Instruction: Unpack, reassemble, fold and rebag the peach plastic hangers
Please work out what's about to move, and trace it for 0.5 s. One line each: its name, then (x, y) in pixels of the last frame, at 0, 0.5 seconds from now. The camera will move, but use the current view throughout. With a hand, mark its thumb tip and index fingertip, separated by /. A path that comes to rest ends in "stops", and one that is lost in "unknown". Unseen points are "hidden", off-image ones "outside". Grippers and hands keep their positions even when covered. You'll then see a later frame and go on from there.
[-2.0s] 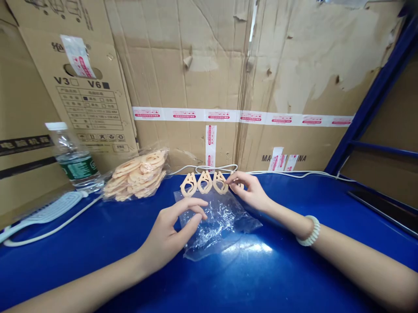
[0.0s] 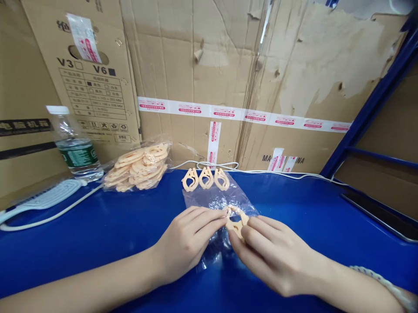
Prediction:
right hand: (242, 246)/(230, 238) (268, 274)/(245, 247)

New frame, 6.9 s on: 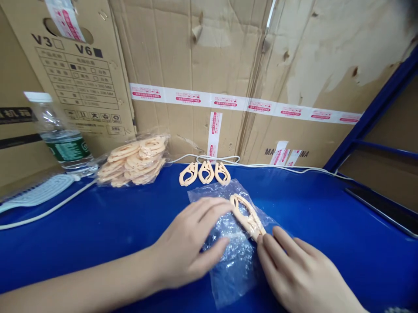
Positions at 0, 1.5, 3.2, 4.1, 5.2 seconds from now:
peach folding hanger: (247, 217) (240, 209) stops
peach folding hanger: (222, 173) (222, 174) (256, 251) (238, 206) (240, 205)
peach folding hanger: (206, 172) (206, 172) (206, 172) (206, 172) (220, 179)
clear plastic bag: (232, 241) (243, 242) (239, 245) (231, 245) (235, 240)
left hand: (224, 243)/(237, 211) (227, 248)/(232, 248) (222, 244)/(220, 267) (223, 251)/(223, 271) (216, 257)/(225, 266)
right hand: (272, 255)/(261, 252) (231, 171)/(217, 169) (274, 281)/(258, 282) (247, 238)/(262, 237) (233, 177)/(224, 175)

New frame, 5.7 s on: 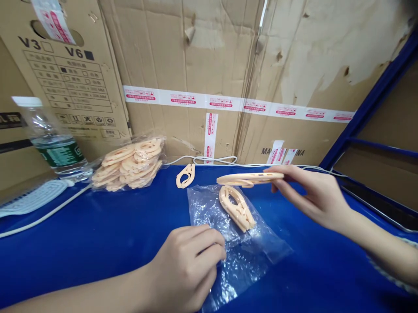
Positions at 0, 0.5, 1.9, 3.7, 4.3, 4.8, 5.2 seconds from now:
peach folding hanger: (250, 179) (264, 256) (205, 211) (202, 214) stops
peach folding hanger: (185, 176) (185, 176) (185, 176) (299, 271) (213, 221) (203, 212) (203, 212)
clear plastic bag: (235, 241) (232, 240) (222, 235) (230, 235) (225, 228) (223, 236) (222, 231)
left hand: (214, 256)/(226, 264) (213, 243)/(230, 244) (210, 242)/(227, 244) (213, 246)/(222, 254) (208, 240)/(214, 252) (191, 241)/(201, 235) (182, 263)/(194, 258)
right hand: (276, 183)/(266, 177) (294, 291)/(266, 275) (238, 254)/(242, 261) (323, 285)/(326, 273) (222, 261)/(220, 255) (250, 259)/(233, 246) (267, 265)/(258, 243)

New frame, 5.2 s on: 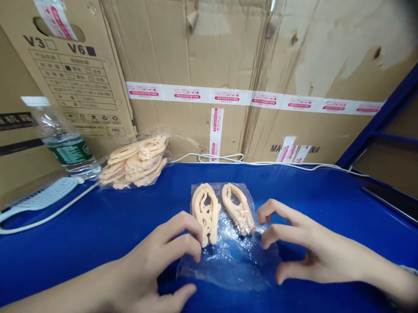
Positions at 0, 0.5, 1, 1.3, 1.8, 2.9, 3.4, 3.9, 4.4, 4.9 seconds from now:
peach folding hanger: (238, 211) (238, 206) (237, 207) (237, 209) (239, 209) (238, 208) (235, 208) (237, 207) (258, 210) (260, 212)
peach folding hanger: (238, 207) (238, 202) (237, 203) (237, 205) (239, 205) (238, 204) (236, 204) (237, 203) (258, 206) (261, 208)
peach folding hanger: (204, 216) (205, 210) (205, 212) (204, 214) (206, 215) (206, 216) (207, 216) (211, 216) (257, 235) (313, 245)
peach folding hanger: (206, 212) (207, 210) (207, 210) (206, 212) (208, 212) (208, 213) (209, 213) (213, 213) (255, 228) (312, 240)
clear plastic bag: (227, 237) (226, 213) (224, 213) (224, 216) (227, 218) (226, 218) (225, 219) (226, 218) (265, 233) (294, 222)
left hand: (185, 270)/(197, 267) (189, 225)/(188, 230) (189, 227)/(190, 231) (188, 231)/(188, 232) (191, 231)/(190, 230) (192, 239)/(200, 244) (189, 255)/(202, 253) unknown
right hand: (278, 277)/(268, 251) (258, 219)/(266, 224) (255, 215)/(252, 206) (254, 217)/(250, 207) (257, 220)/(252, 207) (257, 219)/(257, 225) (261, 247)/(254, 228) (267, 235)/(259, 227) (267, 195)/(284, 209) (236, 169)/(242, 174)

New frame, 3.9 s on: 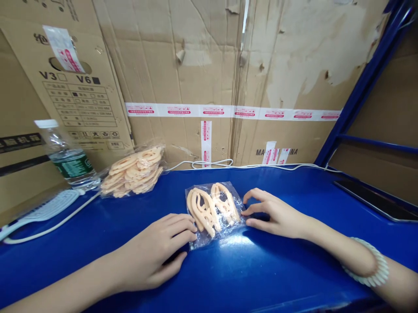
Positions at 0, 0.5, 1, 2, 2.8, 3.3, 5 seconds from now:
peach folding hanger: (225, 205) (242, 206) (245, 208) (250, 212) hidden hidden hidden
peach folding hanger: (225, 202) (242, 202) (245, 204) (250, 208) hidden hidden hidden
peach folding hanger: (202, 213) (239, 224) (283, 228) (281, 223) hidden hidden hidden
peach folding hanger: (204, 210) (239, 220) (284, 226) (282, 219) hidden hidden hidden
clear plastic bag: (215, 214) (246, 223) (270, 213) (265, 217) (287, 192) (292, 173) (290, 176)
right hand: (248, 224)/(243, 220) (249, 193)/(264, 204) (222, 172)/(228, 176) (282, 201)/(279, 208) (290, 188)/(292, 192) (294, 172)/(294, 168) (146, 155)/(150, 158)

